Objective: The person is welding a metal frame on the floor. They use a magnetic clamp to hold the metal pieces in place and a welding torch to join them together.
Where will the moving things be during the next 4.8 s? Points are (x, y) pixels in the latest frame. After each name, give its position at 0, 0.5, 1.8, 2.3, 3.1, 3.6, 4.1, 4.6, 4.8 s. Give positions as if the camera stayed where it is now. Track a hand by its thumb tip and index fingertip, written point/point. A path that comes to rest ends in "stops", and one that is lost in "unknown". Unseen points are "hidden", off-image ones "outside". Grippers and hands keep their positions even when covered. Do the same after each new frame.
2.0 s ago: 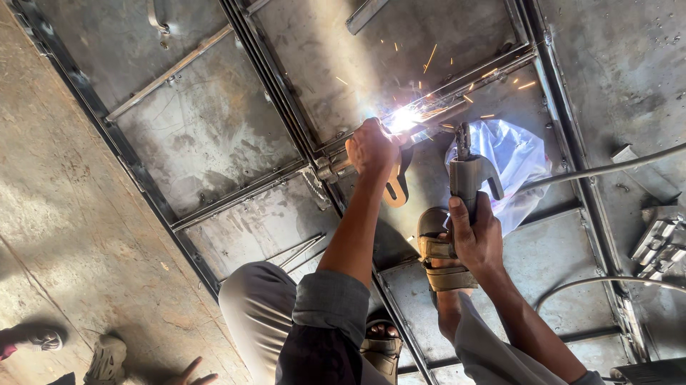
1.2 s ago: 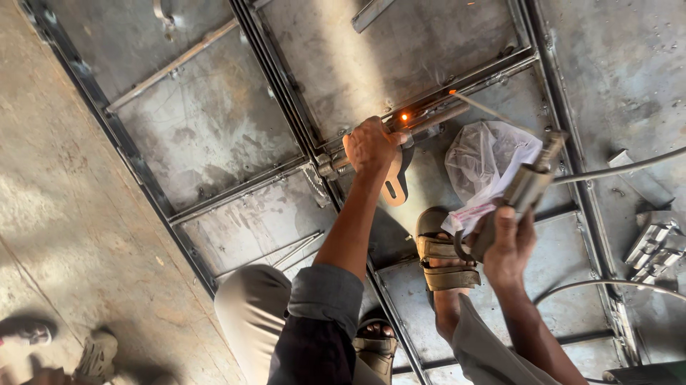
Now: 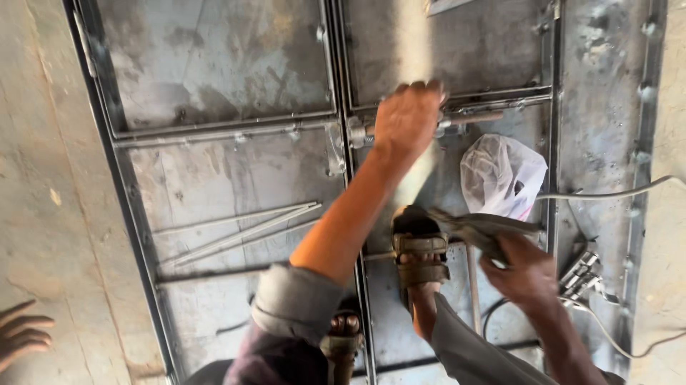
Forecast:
welding electrode holder with rod: (482, 231) (461, 214) (457, 204) stops
sliding door bolt with slotted handle: (439, 118) (457, 121) stops
left hand: (438, 101)/(435, 93) (434, 92)/(437, 87) (442, 88)/(442, 84) stops
right hand: (485, 251)/(493, 240) (465, 228)/(469, 211) (461, 221)/(467, 201) (461, 221)/(468, 200) (462, 221)/(469, 201) (461, 222)/(472, 197) stops

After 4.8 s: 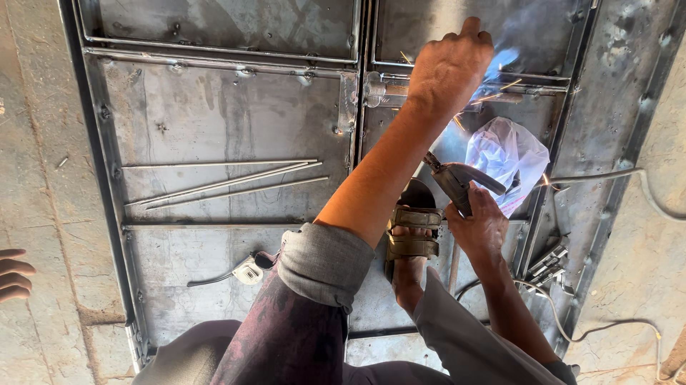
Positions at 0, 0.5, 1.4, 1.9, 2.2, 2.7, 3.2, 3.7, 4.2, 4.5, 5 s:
welding electrode holder with rod: (456, 183) (478, 196) (536, 254) (441, 204) (414, 191) (399, 179) stops
sliding door bolt with slotted handle: (478, 96) (475, 98) (472, 86) (443, 83) (430, 82) (423, 80) stops
left hand: (466, 60)/(468, 52) (466, 66)/(470, 52) (455, 91)/(457, 82) (451, 67)/(453, 51) (427, 45)/(428, 43) (413, 46)/(413, 44) (411, 41)/(413, 40) (408, 41)/(413, 39) (408, 44)/(413, 40) stops
right hand: (453, 204)/(471, 182) (465, 208)/(478, 202) (508, 258)/(517, 254) (437, 196)/(427, 200) (411, 184)/(403, 192) (390, 177)/(385, 189) (389, 173)/(385, 181) stops

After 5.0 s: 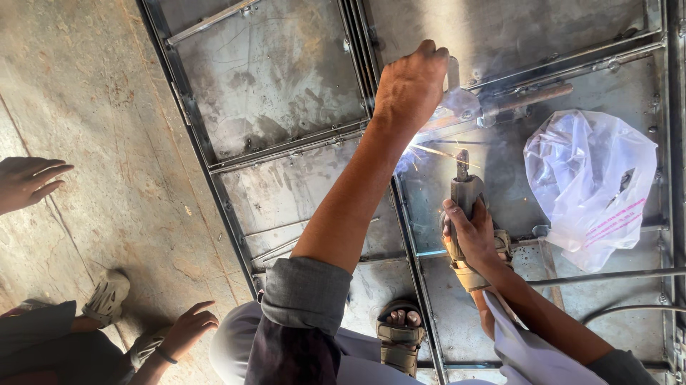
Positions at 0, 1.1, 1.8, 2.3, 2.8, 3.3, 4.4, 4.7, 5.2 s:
welding electrode holder with rod: (465, 198) (464, 199) (602, 250) (519, 166) (479, 72) (435, 83) (435, 86) (436, 84) (443, 76)
sliding door bolt with slotted handle: (460, 103) (460, 102) (458, 106) (469, 158) (500, 131) (511, 116) stops
left hand: (433, 75)/(433, 70) (437, 75)/(439, 69) (440, 122)/(454, 105) (486, 200)/(483, 194) (490, 179)/(510, 182) (501, 170)/(522, 169) stops
right hand: (447, 202)/(448, 208) (446, 204)/(448, 210) (586, 242)/(576, 232) (515, 192)/(544, 177) (482, 109)/(518, 85) (440, 117)/(469, 72) (438, 113)/(478, 79) (438, 113)/(479, 80) (446, 108)/(483, 77)

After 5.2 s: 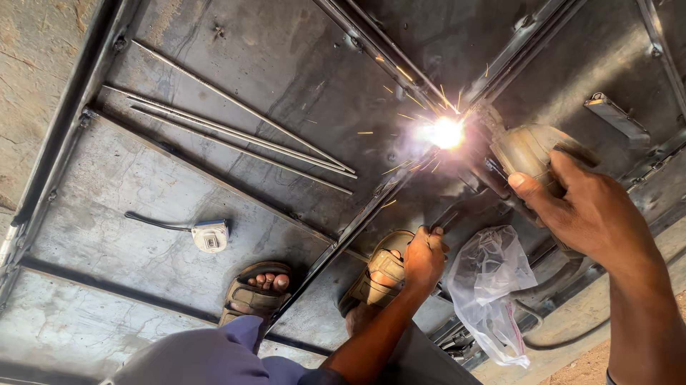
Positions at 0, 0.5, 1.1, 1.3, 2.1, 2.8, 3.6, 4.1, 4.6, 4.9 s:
welding electrode holder with rod: (533, 156) (532, 156) (529, 155) (530, 154) (561, 200) (487, 226) (473, 220) stops
sliding door bolt with slotted handle: (480, 197) (480, 197) (479, 198) (479, 197) (476, 199) (439, 202) (424, 203) (421, 202) stops
left hand: (439, 227)/(440, 233) (439, 227)/(441, 234) (439, 224)/(440, 232) (438, 224)/(439, 231) (430, 221)/(430, 226) (404, 225)/(402, 233) (395, 226)/(395, 231) (393, 226)/(392, 232) stops
right hand: (515, 182)/(546, 187) (514, 180)/(545, 187) (514, 178)/(539, 184) (514, 176)/(537, 179) (562, 200)/(543, 193) (491, 225)/(470, 225) (475, 222)/(456, 228) (476, 221)/(456, 219) stops

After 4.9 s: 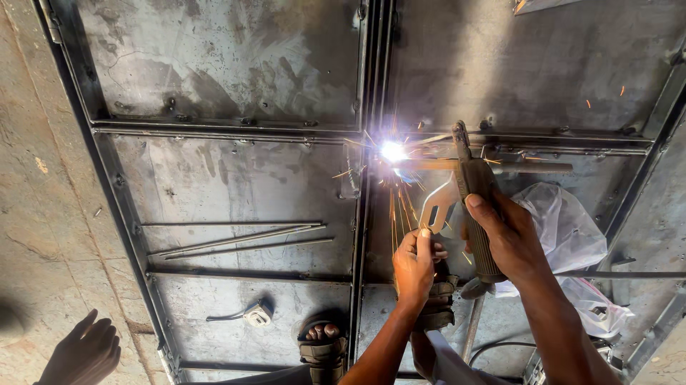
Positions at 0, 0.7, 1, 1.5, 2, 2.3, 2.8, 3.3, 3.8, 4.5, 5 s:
welding electrode holder with rod: (477, 194) (475, 192) (473, 193) (480, 188) (415, 228) (430, 212) (434, 206) stops
sliding door bolt with slotted handle: (445, 190) (445, 190) (446, 191) (453, 182) (455, 186) (454, 189) (456, 187) (456, 187) (456, 188) (457, 185) (456, 182)
left hand: (425, 231)/(433, 233) (427, 226)/(437, 229) (429, 225)/(438, 227) (436, 225)/(447, 215) (427, 226)/(440, 208) (443, 239)/(447, 219) (450, 239)/(451, 223) (445, 235)/(449, 222) (451, 242)/(452, 228) (450, 240)/(453, 222) (446, 238)/(452, 223)
right hand: (472, 198)/(465, 206) (471, 196)/(464, 206) (469, 196)/(460, 201) (468, 196)/(464, 194) (411, 251)/(425, 227) (424, 237)/(438, 215) (428, 232)/(444, 200) (427, 232)/(446, 200) (424, 235)/(444, 203) stops

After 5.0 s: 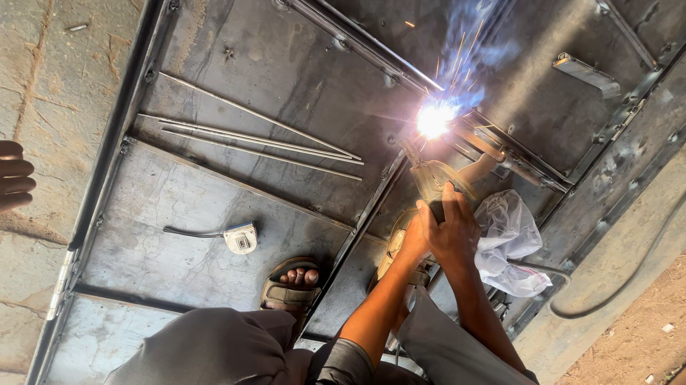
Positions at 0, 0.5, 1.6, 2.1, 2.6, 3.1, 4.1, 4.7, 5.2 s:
welding electrode holder with rod: (436, 184) (569, 240) (459, 229) (447, 214) (444, 212) stops
sliding door bolt with slotted handle: (481, 165) (489, 168) (487, 143) (469, 136) stops
left hand: (460, 205)/(456, 199) (485, 201)/(474, 198) (500, 133)/(486, 120) (474, 112)/(466, 103) (474, 113)/(463, 103) (480, 114)/(470, 103) stops
right hand: (419, 205)/(448, 183) (529, 251)/(549, 249) (445, 229)/(443, 228) (438, 215)/(429, 214) (437, 212)/(427, 212) (440, 210)/(428, 208) (443, 211)/(429, 207) (441, 209)/(431, 207) (435, 209)/(425, 208)

